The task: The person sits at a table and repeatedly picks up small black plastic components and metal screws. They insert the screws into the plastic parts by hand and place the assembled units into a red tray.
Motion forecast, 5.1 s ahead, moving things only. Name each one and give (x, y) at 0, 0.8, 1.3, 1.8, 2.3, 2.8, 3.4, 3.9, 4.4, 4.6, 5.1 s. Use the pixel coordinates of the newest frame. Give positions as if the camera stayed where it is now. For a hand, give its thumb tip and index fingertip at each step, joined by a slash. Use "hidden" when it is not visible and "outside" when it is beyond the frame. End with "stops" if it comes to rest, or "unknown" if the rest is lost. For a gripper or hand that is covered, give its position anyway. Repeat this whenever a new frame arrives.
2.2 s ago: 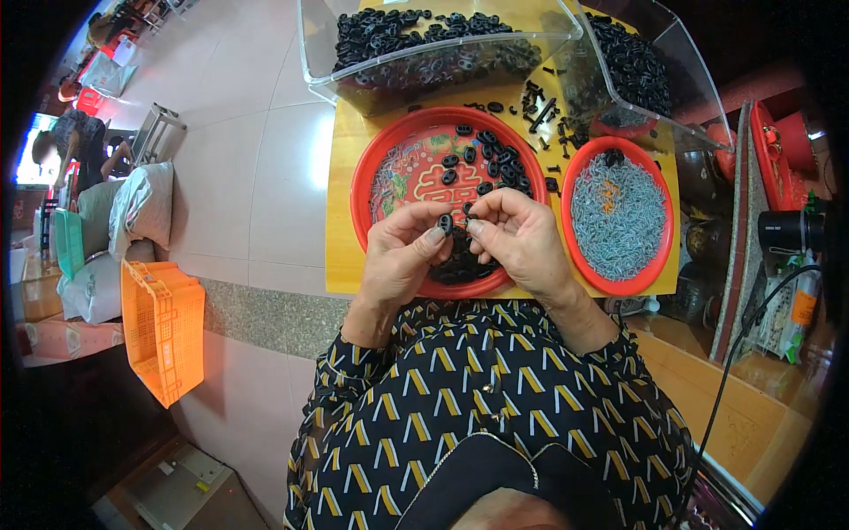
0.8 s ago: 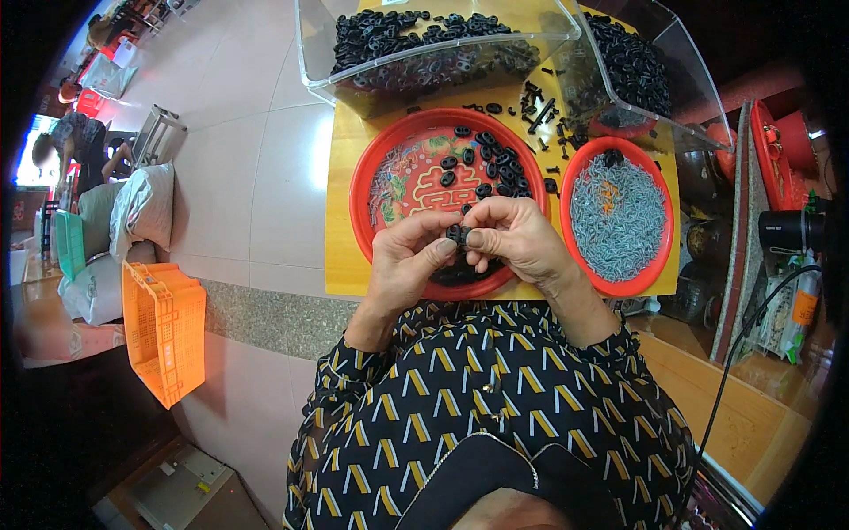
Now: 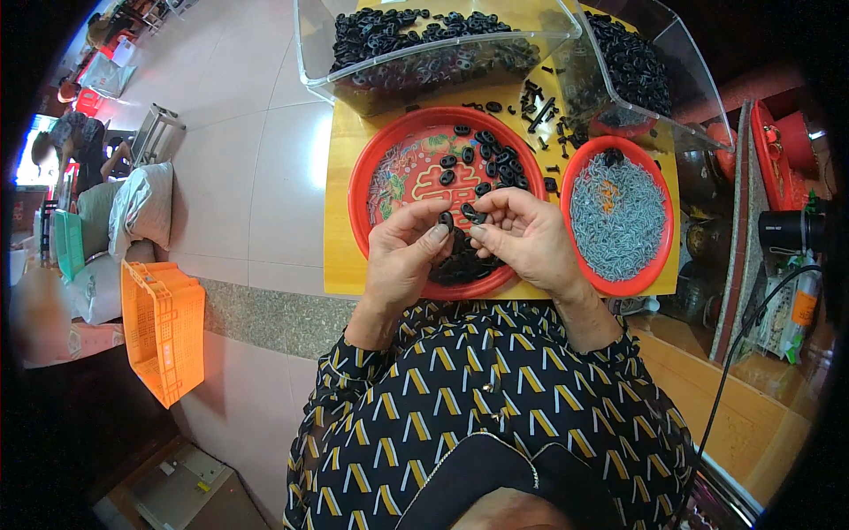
black oval plastic part: (446, 220) (451, 225) (451, 224) (446, 217) (465, 230) (467, 233) (443, 222) (444, 224) (451, 224) stops
left hand: (445, 227)/(447, 203) (452, 239)/(451, 210) (453, 238)/(452, 210) (439, 214)/(441, 203) (459, 227)/(465, 225) (463, 233)/(469, 235) (440, 223)/(450, 206) (444, 231)/(440, 208) (452, 236)/(449, 211) stops
right hand: (480, 224)/(475, 209) (476, 223)/(474, 214) (477, 222)/(475, 215) (475, 224)/(475, 214) (478, 227)/(476, 217) (479, 231)/(475, 228) (487, 215)/(484, 209) (479, 221)/(476, 212) (476, 220)/(479, 218) (477, 221)/(478, 217) (470, 223)/(467, 217)

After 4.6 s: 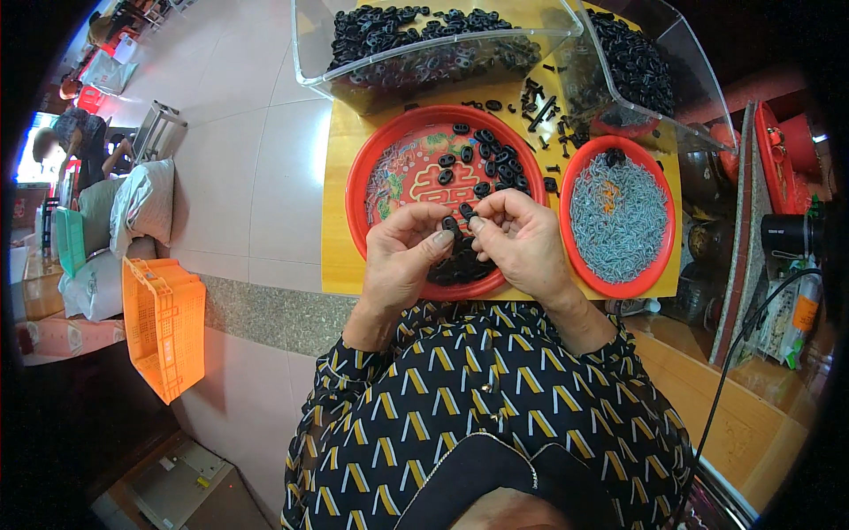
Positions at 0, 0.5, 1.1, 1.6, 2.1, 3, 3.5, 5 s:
left hand: (448, 237)/(447, 214) (451, 235)/(452, 210) (451, 236)/(452, 212) (448, 236)/(453, 213) (454, 239)/(458, 215) (457, 241)/(464, 220) (439, 238)/(445, 213) (407, 234)/(403, 214)
right hand: (474, 222)/(476, 218) (467, 224)/(464, 217) (471, 227)/(466, 221) (470, 228)/(463, 224) (471, 231)/(470, 226) (469, 233)/(466, 231) (472, 226)/(463, 224) (490, 195)/(487, 188)

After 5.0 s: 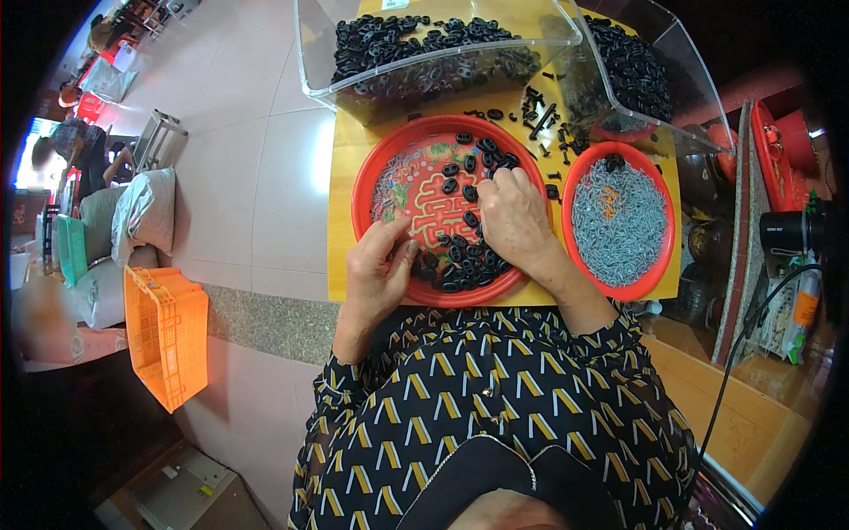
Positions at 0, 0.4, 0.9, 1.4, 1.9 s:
thin metal screw: hidden hidden hidden (434, 202) (452, 220)
left hand: (413, 243)/(409, 223) (411, 176)/(406, 172) (413, 181)/(409, 172) (431, 209)/(432, 204) (434, 221)/(437, 215)
right hand: (493, 203)/(490, 196) (503, 208)/(501, 199) (500, 210)/(499, 202) (482, 205)/(479, 205) (469, 219)/(468, 212)

